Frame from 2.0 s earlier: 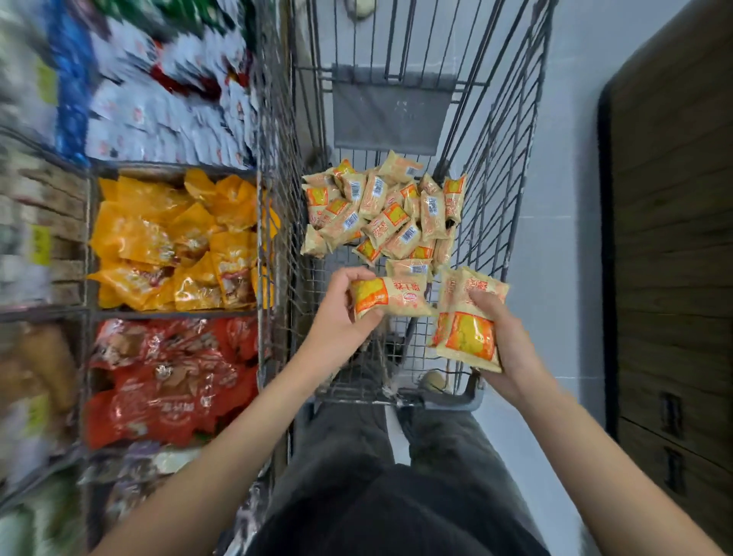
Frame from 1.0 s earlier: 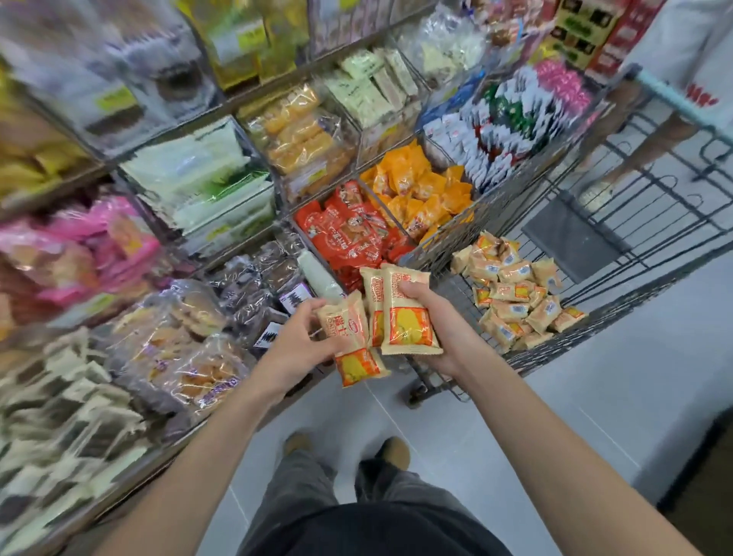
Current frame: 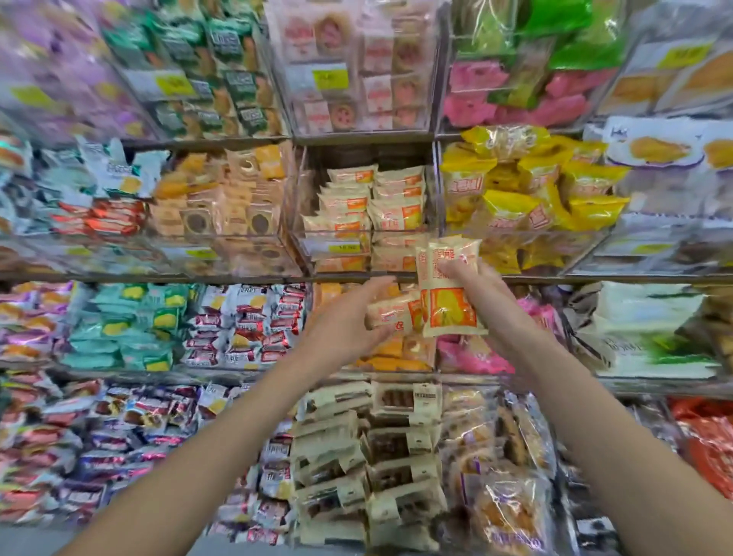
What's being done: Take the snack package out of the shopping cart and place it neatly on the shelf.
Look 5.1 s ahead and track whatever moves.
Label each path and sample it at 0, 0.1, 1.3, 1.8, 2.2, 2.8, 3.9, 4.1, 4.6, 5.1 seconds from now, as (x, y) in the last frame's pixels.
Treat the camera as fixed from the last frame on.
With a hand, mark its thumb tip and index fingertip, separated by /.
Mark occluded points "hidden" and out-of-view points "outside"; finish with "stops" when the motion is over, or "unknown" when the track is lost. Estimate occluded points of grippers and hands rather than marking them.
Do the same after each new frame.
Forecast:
beige and orange snack pack: (396, 312) (395, 295) (405, 196) (408, 203) hidden hidden hidden (401, 200) stops
pair of beige and orange snack packs: (449, 287) (446, 252) (460, 225) (465, 225) (460, 222) (427, 177) (414, 211) (409, 217) (408, 210) (405, 213)
left hand: (394, 326)/(397, 284) (388, 301)/(398, 269) (394, 217)/(402, 206) (394, 223)/(401, 215) (442, 164)/(445, 166) (412, 164)/(422, 168) (411, 226)/(407, 215) (410, 231)/(403, 226) (412, 233)/(413, 212) (409, 211)/(402, 217)
right hand: (437, 260)/(437, 255) (437, 227)/(441, 225) (450, 216)/(458, 207) (456, 214)/(462, 212) (445, 217)/(456, 196) (442, 192)/(444, 183) (452, 233)/(448, 222) stops

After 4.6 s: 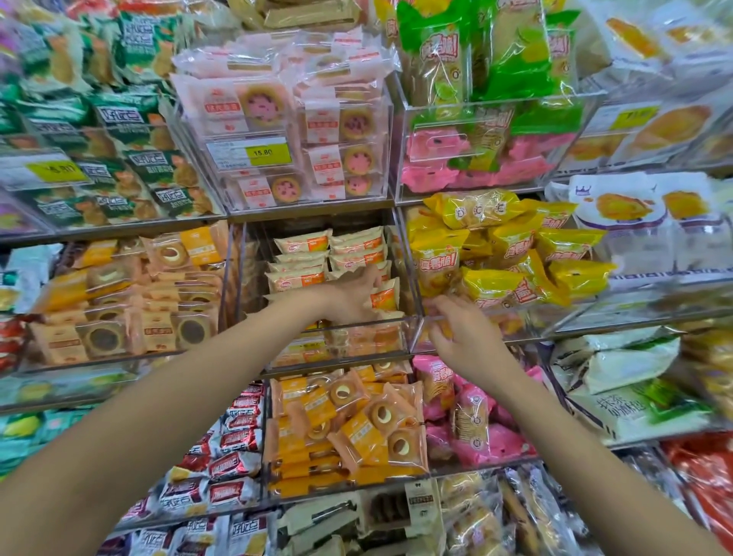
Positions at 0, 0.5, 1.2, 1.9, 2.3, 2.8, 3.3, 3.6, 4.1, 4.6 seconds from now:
pair of beige and orange snack packs: (378, 296) (374, 298) (369, 303) (365, 232) (365, 225) (368, 223) (377, 262) hidden hidden hidden
left hand: (383, 315)/(381, 287) (377, 289)/(368, 294) (370, 294)/(375, 287) (364, 242)/(355, 223) (351, 228)/(351, 224) (361, 237)/(360, 221) (441, 371)/(462, 370) outside outside outside
right hand: (429, 321)/(424, 303) (428, 321)/(421, 301) (430, 327)/(426, 308) (431, 335)/(424, 311) (432, 338)/(425, 314) (431, 338)/(425, 313) (471, 396)/(463, 363) outside outside outside

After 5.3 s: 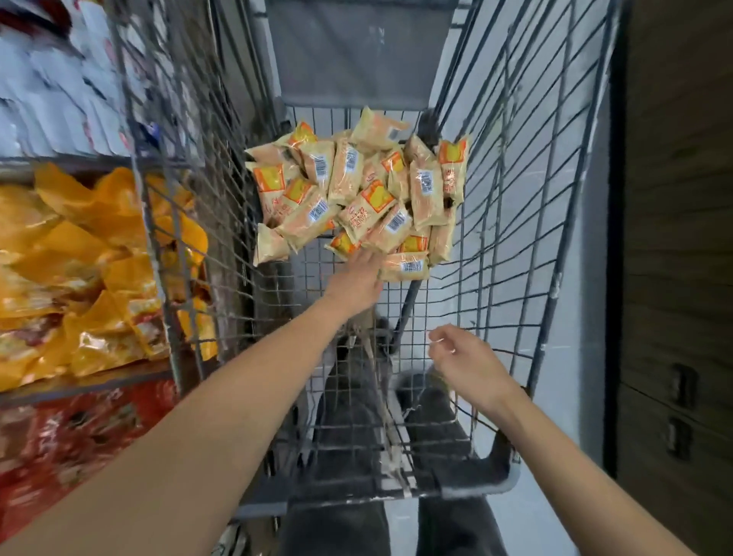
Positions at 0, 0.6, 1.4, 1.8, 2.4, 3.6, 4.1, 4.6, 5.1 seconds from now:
beige and orange snack pack: (403, 266) (424, 307) (415, 331) (426, 318) (436, 316) hidden hidden hidden hidden
beige and orange snack pack: (342, 243) (342, 243) (342, 243) (352, 246) (377, 297) (440, 313) (438, 313) (492, 388) outside
beige and orange snack pack: (366, 211) (366, 211) (366, 211) (366, 211) (366, 211) (374, 206) (373, 228) (380, 354) outside
left hand: (380, 278)/(381, 253) (391, 315)/(405, 289) (383, 280)/(386, 277) (348, 237)/(331, 240) (361, 313)/(357, 304) (364, 222)/(360, 193) (378, 240)/(364, 229) (375, 387)/(371, 350) outside
right hand: (433, 339)/(422, 334) (455, 296)/(431, 305) (416, 321)/(422, 318) (432, 313)/(431, 306) (445, 315)/(443, 298) (445, 302)/(445, 295) (442, 301)/(442, 289) (496, 375)/(490, 355) outside

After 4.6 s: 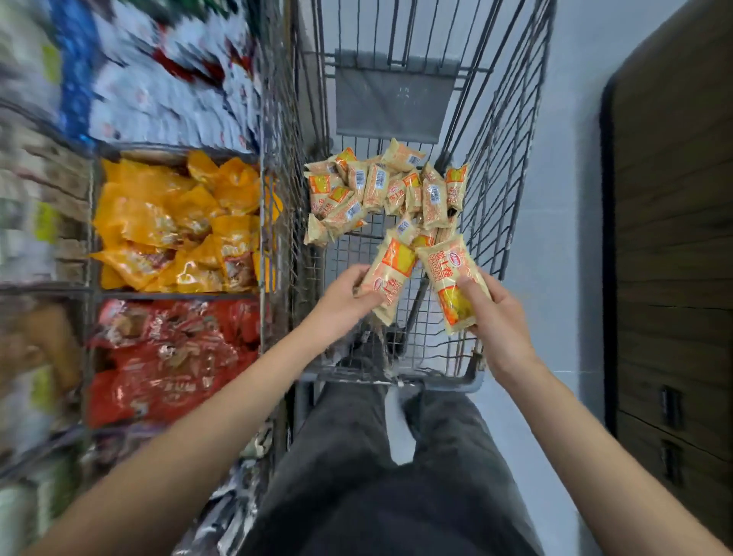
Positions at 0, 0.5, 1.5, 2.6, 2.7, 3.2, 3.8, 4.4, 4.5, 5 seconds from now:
beige and orange snack pack: (455, 281) (397, 510) hidden hidden hidden hidden outside outside outside outside
beige and orange snack pack: (388, 275) outside hidden outside outside outside stops
left hand: (383, 294)/(383, 274) outside unknown
right hand: (458, 274)/(455, 262) (396, 474)/(391, 468) unknown

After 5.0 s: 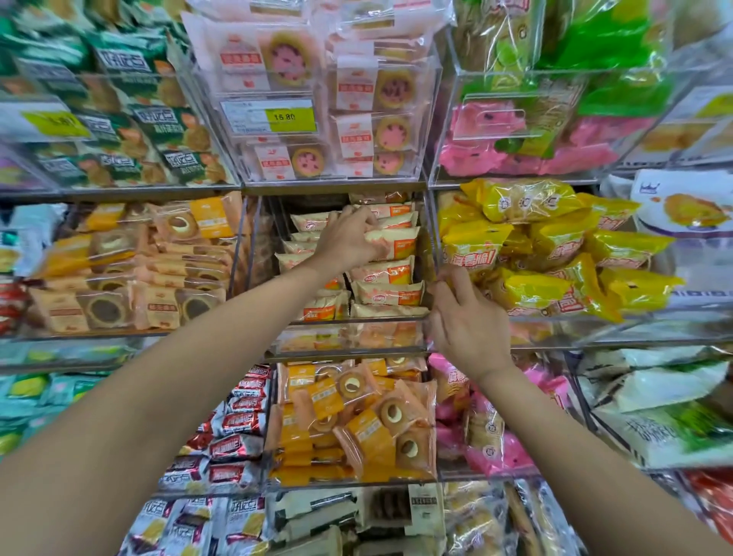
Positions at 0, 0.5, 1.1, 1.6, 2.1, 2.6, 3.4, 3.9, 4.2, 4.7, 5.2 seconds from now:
beige and orange snack pack: (389, 244) (378, 287) hidden hidden hidden hidden hidden hidden hidden hidden hidden
left hand: (391, 245)/(377, 223) (373, 392)/(391, 388) outside outside outside outside outside outside outside outside outside
right hand: (436, 302)/(440, 300) (464, 370)/(458, 354) outside outside outside outside outside outside outside outside outside

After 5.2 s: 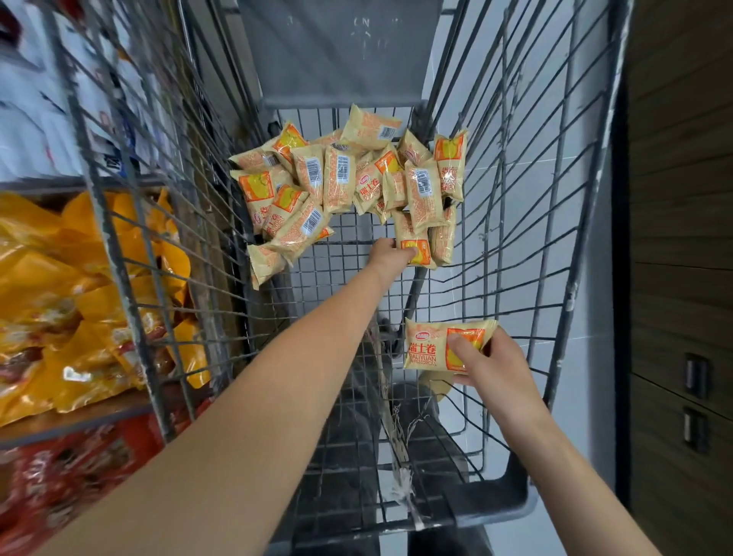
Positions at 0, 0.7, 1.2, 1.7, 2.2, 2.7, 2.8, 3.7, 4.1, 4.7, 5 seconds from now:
beige and orange snack pack: (448, 345) (455, 318) hidden hidden hidden hidden hidden hidden hidden hidden hidden
beige and orange snack pack: (413, 242) (408, 317) (441, 299) (443, 312) (431, 322) (466, 413) (471, 438) outside hidden hidden hidden
beige and orange snack pack: (392, 178) (392, 178) (392, 178) (392, 178) (386, 186) (327, 404) (314, 501) hidden hidden hidden hidden
left hand: (415, 250)/(411, 251) (414, 333)/(359, 294) (383, 292)/(400, 284) (369, 185)/(373, 150) (386, 199)/(364, 175) (331, 412)/(319, 412) (295, 517)/(297, 523) unknown
right hand: (452, 332)/(450, 333) (450, 310)/(444, 301) (431, 291)/(444, 281) (442, 298)/(453, 290) (429, 312)/(440, 302) (470, 460)/(489, 450) (483, 518)/(501, 514) unknown

